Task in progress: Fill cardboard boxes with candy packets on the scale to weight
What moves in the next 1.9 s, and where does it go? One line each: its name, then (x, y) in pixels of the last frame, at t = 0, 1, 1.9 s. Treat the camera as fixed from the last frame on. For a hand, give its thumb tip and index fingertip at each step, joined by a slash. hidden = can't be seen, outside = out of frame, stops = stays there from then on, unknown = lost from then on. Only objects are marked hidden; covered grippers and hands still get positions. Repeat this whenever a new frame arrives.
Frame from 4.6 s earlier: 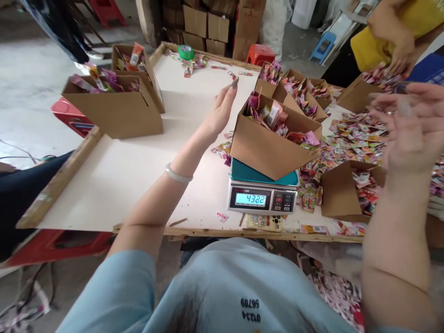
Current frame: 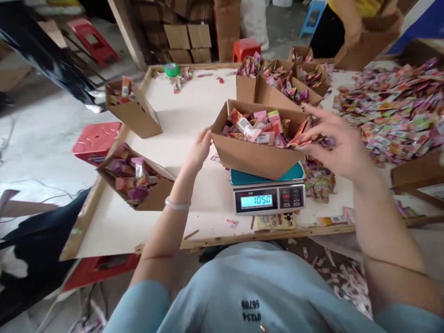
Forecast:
left hand: (211, 125)/(218, 123) (213, 118)/(212, 106) (207, 115)/(211, 106)
right hand: (301, 147)/(304, 145) (332, 106)/(336, 99) unknown

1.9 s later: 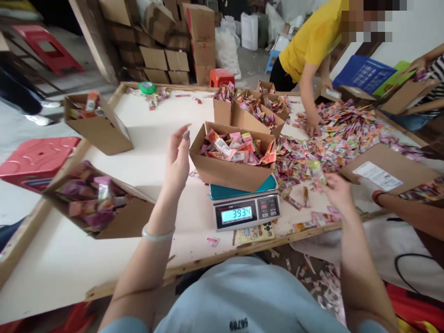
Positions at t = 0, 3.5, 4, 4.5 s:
open cardboard box of candy: (234, 157) (234, 157) (156, 168) (88, 177)
left hand: (188, 134)/(192, 126) (194, 181)/(193, 173) unknown

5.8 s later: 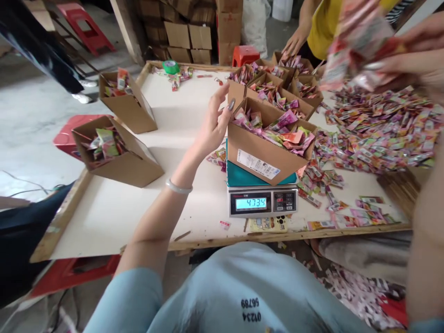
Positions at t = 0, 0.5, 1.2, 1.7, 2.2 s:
bunch of green, pink and orange candy packets: hidden (276, 136) (336, 104) (386, 78) hidden
left hand: (228, 111)/(232, 86) (240, 114)/(243, 92) (232, 104)/(235, 83) (228, 107)/(231, 88) (216, 127)/(220, 117)

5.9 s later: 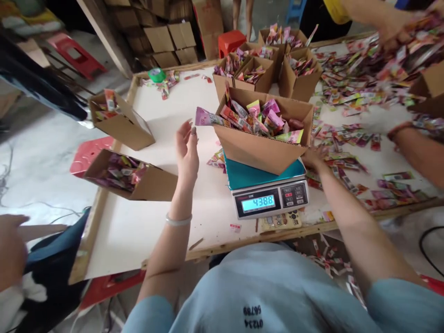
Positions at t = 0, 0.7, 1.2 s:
right hand: (293, 150)/(304, 141) (311, 155)/(316, 152) (309, 138)/(315, 132)

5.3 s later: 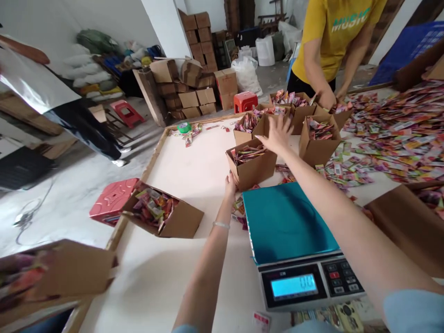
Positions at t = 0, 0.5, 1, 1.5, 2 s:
open cardboard box of candy: (253, 159) (272, 172) (308, 196) stops

